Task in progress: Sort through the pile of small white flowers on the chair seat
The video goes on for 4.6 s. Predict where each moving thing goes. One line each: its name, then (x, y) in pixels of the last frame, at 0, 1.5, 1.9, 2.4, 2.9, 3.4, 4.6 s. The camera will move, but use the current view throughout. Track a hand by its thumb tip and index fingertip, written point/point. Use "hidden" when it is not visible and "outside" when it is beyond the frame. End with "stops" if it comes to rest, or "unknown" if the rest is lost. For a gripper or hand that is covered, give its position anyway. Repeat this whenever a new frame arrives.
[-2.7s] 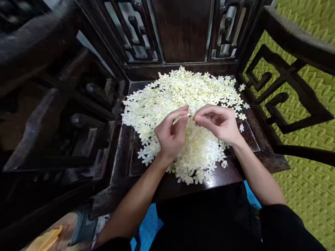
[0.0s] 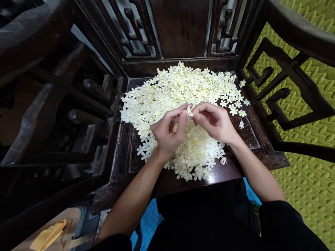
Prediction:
small white flower: (190, 110) (188, 112) (188, 110) (188, 113) (189, 114) (189, 114) (191, 118)

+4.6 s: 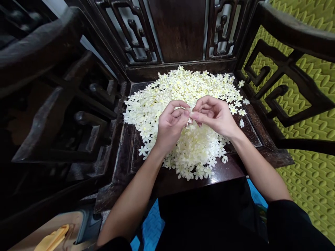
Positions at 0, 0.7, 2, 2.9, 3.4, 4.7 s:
small white flower: (189, 116) (183, 118) (193, 116) (201, 101) (198, 100) (196, 101)
left hand: (191, 114)/(188, 109) (185, 126)/(178, 119) (186, 131)/(176, 120) (206, 109)/(203, 93) (201, 108)/(197, 97) (195, 103)/(195, 101)
right hand: (194, 120)/(195, 113) (187, 126)/(185, 116) (195, 123)/(194, 115) (205, 101)/(205, 99) (201, 106)/(205, 97) (196, 107)/(196, 104)

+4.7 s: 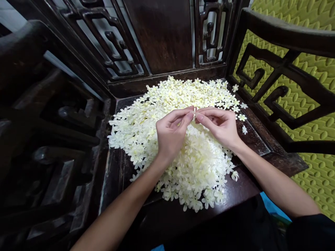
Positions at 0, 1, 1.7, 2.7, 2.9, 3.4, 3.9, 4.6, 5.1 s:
small white flower: (195, 114) (193, 115) (193, 116) (190, 121) (190, 121) (190, 120) (191, 120) (192, 118) (197, 116)
left hand: (194, 115)/(194, 113) (193, 117)/(193, 114) (191, 120)/(191, 114) (187, 116)/(186, 119) (187, 116)/(185, 120) (188, 117)/(186, 120) (187, 118)/(186, 120) (190, 120)/(189, 122) (200, 125)/(196, 115)
right hand: (196, 121)/(195, 117) (195, 123)/(195, 119) (196, 126)/(194, 121) (194, 127)/(196, 115) (194, 127)/(195, 116) (193, 129)/(194, 114) (193, 128)/(195, 114) (194, 128)/(195, 112) (198, 121)/(203, 112)

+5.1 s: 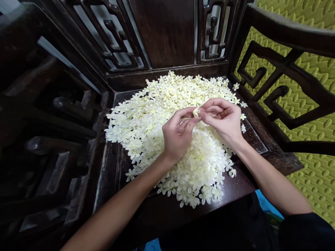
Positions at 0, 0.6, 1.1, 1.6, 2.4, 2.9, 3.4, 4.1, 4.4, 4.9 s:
small white flower: (197, 112) (192, 114) (191, 115) (193, 115) (193, 111) (193, 111) (194, 113) (203, 105) (198, 108) (196, 110)
left hand: (199, 121)/(196, 111) (188, 115)/(187, 117) (190, 115)/(188, 116) (190, 115)/(188, 117) (190, 113)/(186, 112) (193, 116)/(186, 109) (188, 115)/(189, 115) (178, 107)/(166, 88) (196, 114)/(196, 106) (194, 112)/(194, 107)
right hand: (197, 117)/(203, 108) (197, 116)/(202, 110) (195, 120)/(197, 109) (195, 116)/(199, 112) (197, 114)/(202, 108) (198, 114)/(205, 109) (201, 113)/(208, 111) (208, 104)/(216, 103) (203, 110)/(212, 108) (201, 114)/(205, 110)

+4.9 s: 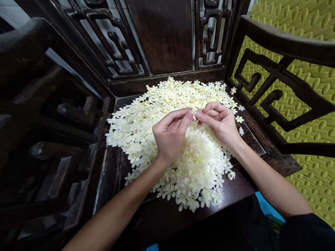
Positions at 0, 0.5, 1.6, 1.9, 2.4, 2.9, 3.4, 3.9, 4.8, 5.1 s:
small white flower: (194, 114) (193, 114) (194, 114) (193, 116) (194, 114) (204, 105) (208, 106) hidden hidden hidden
left hand: (192, 116)/(192, 111) (191, 115)/(191, 111) (194, 116)/(190, 115) (190, 114)/(189, 115) (191, 116)/(191, 116) (176, 112)/(179, 113) (173, 110)/(173, 103) (182, 121)/(184, 113) (191, 127)/(186, 120) (190, 127)/(186, 125)
right hand: (198, 118)/(203, 115) (199, 117)/(204, 114) (199, 118)/(208, 117) (198, 119)/(206, 116) (197, 119)/(196, 115) (206, 108)/(210, 104) (207, 108)/(209, 101) (207, 104)/(209, 105) (204, 119)/(201, 117) (205, 117)/(201, 116)

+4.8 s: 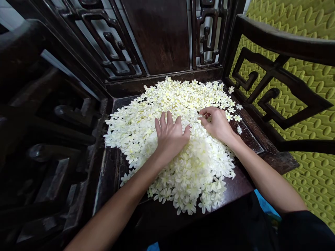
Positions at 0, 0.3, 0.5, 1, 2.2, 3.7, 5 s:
left hand: (189, 127)/(184, 120) (188, 126)/(185, 125) (187, 126)/(186, 122) (186, 119)/(187, 116) (190, 116)/(188, 111) (192, 115)/(187, 116) (175, 107)/(173, 112)
right hand: (202, 118)/(199, 116) (203, 116)/(199, 116) (203, 116)/(200, 115) (202, 113)/(200, 114) (194, 121)/(195, 110) (198, 119)/(199, 111) (200, 118)/(204, 107)

